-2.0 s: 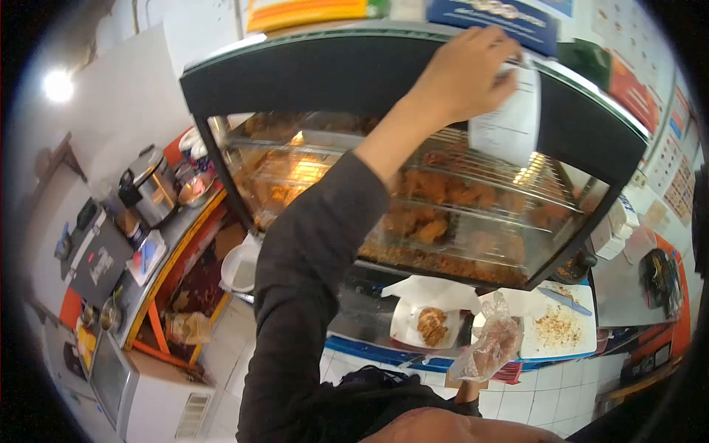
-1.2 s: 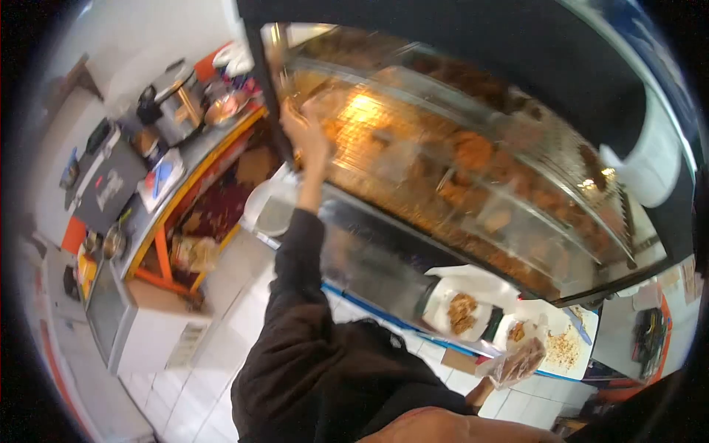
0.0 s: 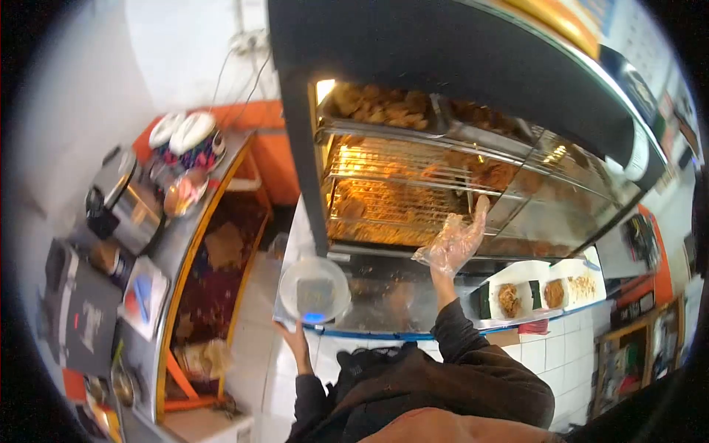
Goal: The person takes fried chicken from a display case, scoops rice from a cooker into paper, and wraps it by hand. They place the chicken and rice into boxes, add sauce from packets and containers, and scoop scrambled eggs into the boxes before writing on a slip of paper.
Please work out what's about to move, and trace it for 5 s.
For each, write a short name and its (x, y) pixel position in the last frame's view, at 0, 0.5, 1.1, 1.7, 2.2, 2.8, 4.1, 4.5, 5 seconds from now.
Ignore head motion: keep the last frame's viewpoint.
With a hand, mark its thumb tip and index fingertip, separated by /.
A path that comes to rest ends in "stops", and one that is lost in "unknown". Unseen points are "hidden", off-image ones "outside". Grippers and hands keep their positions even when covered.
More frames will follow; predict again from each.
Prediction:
handful of fried chicken pieces: hidden hidden hidden hidden (502, 118) (439, 175) (310, 294) stops
left hand: (298, 319)/(270, 316) (271, 333)/(252, 336) (268, 345)/(257, 346) (272, 357)/(269, 354) (274, 360)/(273, 359) (280, 376)/(279, 376) (302, 410)/(305, 410) stops
right hand: (457, 218)/(483, 202) (494, 132)/(494, 115) (497, 123)/(493, 104) (502, 125)/(496, 104) (497, 127)/(490, 108) (421, 194)/(421, 178) (317, 274)/(316, 263) (315, 285)/(308, 278) (321, 278)/(321, 275)

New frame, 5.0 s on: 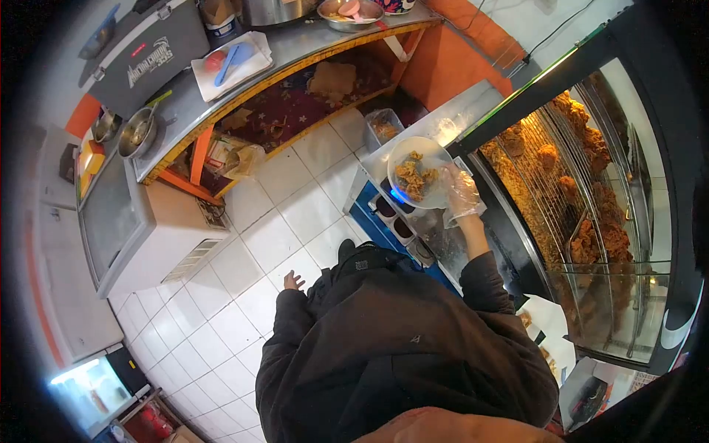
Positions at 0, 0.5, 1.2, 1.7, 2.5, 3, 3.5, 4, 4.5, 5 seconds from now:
sliding glass door: (612, 310) (612, 310) (612, 310) (612, 310) (612, 310) (612, 310) (594, 290) (608, 240) (586, 174) (564, 159)
left hand: (291, 267)/(290, 269) (291, 269)/(290, 270) (295, 267)/(293, 268) (297, 268)/(295, 270) (313, 196)/(313, 189) (569, 255)/(576, 245) (559, 240)/(559, 233) (565, 219)/(556, 192) (535, 177)/(530, 148) (321, 124)/(311, 100)
right hand: (444, 170)/(442, 168) (473, 166)/(474, 153) (470, 174)/(482, 149) (640, 184)/(652, 171) (634, 239)/(649, 227) (565, 381)/(572, 378) (608, 314)/(614, 314) (626, 255)/(635, 251) (603, 296)/(615, 294) (537, 170)/(540, 160)

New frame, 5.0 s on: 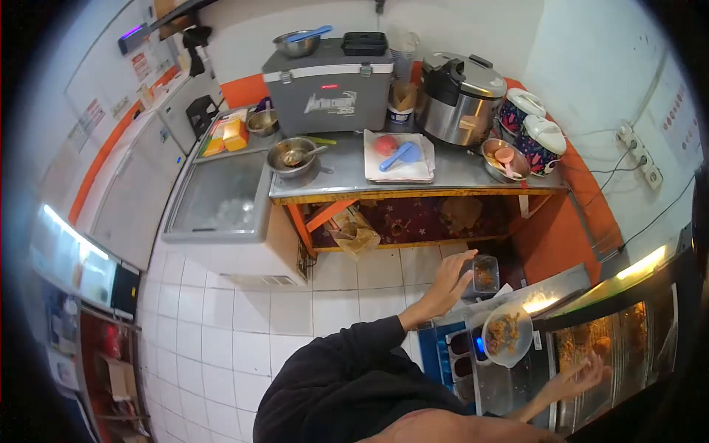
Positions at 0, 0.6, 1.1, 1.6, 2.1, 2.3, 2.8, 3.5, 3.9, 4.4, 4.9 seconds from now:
blue plastic rice scoop: (403, 154) (403, 154) (409, 150) (476, 132) (493, 71) (509, 38) (537, 23) (458, 90) (457, 106) (438, 100) (452, 104)
red bundle in clear plastic: (385, 145) (385, 145) (358, 140) hidden hidden hidden (345, 151) stops
silver rice cooker lid: (466, 74) (466, 74) (466, 74) (466, 75) (472, 61) (475, 33) (494, 42) stops
left hand: (469, 273)/(469, 250) (381, 165)/(383, 150) (367, 149)/(359, 130) (442, 68)/(441, 65) (458, 27)/(454, 31) (463, 6)/(463, 3) (459, 94)/(439, 79) (457, 101)/(442, 95) (458, 99)/(443, 95) (457, 101)/(442, 99) (458, 98)/(445, 94)
right hand: (588, 359)/(594, 352) (406, 171)/(411, 170) (394, 164)/(399, 169) (474, 135)/(477, 129) (503, 72)/(498, 60) (511, 49)/(514, 41) (528, 27)/(533, 34) (472, 88)/(459, 81) (468, 101)/(459, 98) (451, 97)/(442, 92) (472, 99)/(454, 90)

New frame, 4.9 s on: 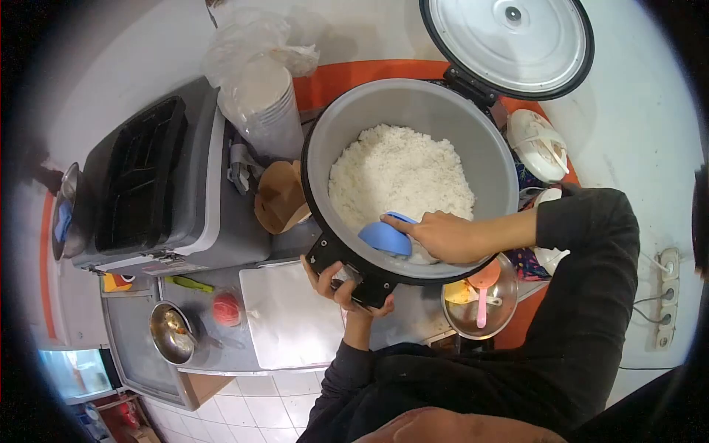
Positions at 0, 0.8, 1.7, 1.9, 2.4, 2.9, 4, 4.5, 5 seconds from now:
blue plastic rice scoop: (388, 236) (369, 144) (301, 307) (301, 308) (439, 154) (431, 207) stops
red bundle in clear plastic: (226, 309) (226, 309) (226, 309) (211, 302) stops
molded portion of white rice: hidden (353, 146) hidden hidden (297, 317) stops
left hand: (391, 292)/(355, 283) (393, 285)/(354, 276) (278, 343)/(251, 318) (245, 324)/(230, 307) (265, 327)/(249, 309) (234, 319)/(228, 311) (290, 285)/(288, 277) (288, 284)/(287, 276) (295, 287)/(294, 277)
right hand: (434, 246)/(392, 217) (382, 193)/(372, 183) (313, 330)/(285, 323) (311, 329)/(287, 321) (430, 225)/(448, 187) (313, 292)/(316, 278) (322, 296)/(322, 295) (317, 286)/(322, 281) (325, 293)/(323, 287)

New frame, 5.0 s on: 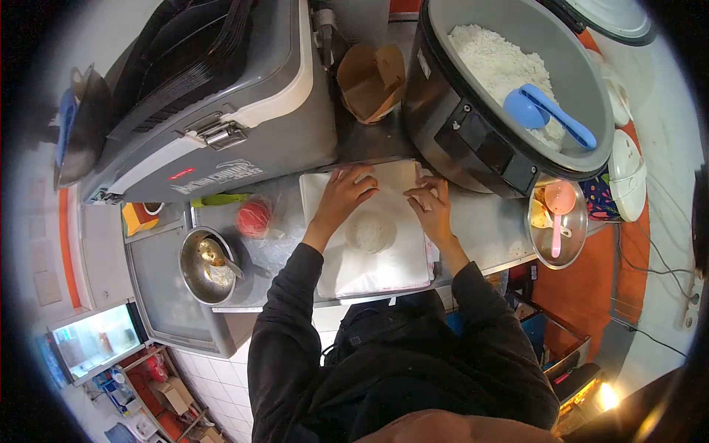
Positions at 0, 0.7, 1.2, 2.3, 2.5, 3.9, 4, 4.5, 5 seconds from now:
white wrapping paper sheet: (372, 233) (370, 233) (374, 252) (368, 235) (366, 233) (382, 246) (384, 245) (377, 249) (406, 256)
left hand: (374, 192)/(375, 178) (370, 214)/(372, 194) (379, 239)/(394, 219) (345, 237)/(334, 224) (339, 231)/(332, 220) (363, 230)/(364, 221) (365, 227)/(362, 219) (373, 252)/(371, 237) (404, 259)/(395, 237)
right hand: (409, 199)/(411, 191) (414, 211)/(423, 211) (408, 272)/(402, 262) (396, 222)/(399, 212) (396, 215)/(396, 204) (402, 247)/(399, 233) (403, 246)/(399, 234) (397, 241)/(395, 236) (411, 258)/(422, 241)

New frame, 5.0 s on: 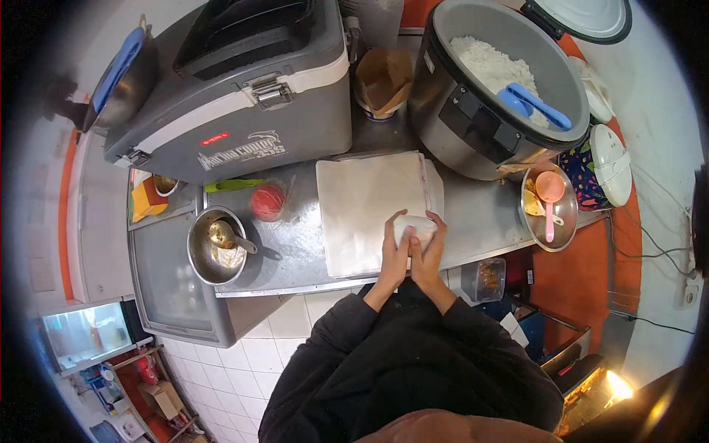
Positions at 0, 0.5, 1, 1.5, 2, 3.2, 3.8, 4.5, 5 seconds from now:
blue plastic rice scoop: (524, 102) (524, 102) (524, 102) (519, 102) (487, 56) (471, 79) (449, 176) (370, 196) (531, 117)
white wrapping paper sheet: (413, 230) (468, 211) (474, 211) stops
molded portion of white rice: hidden hidden hidden hidden hidden (463, 77) (444, 170) (375, 218) (375, 218)
left hand: (412, 231)/(403, 213) (405, 214)/(399, 187) (347, 187)/(334, 162) (325, 206)/(302, 181) (512, 163)/(448, 94) (508, 161)/(461, 98) (387, 242)/(345, 215) (378, 253)/(333, 226) (359, 251)/(343, 230)
right hand: (420, 225)/(428, 212) (466, 195)/(479, 183) (401, 229)/(401, 202) (542, 95)/(541, 83) (518, 66)/(504, 44) (512, 98)/(489, 76) (471, 213)/(452, 198) (420, 201)/(403, 183) (482, 139)/(485, 128)

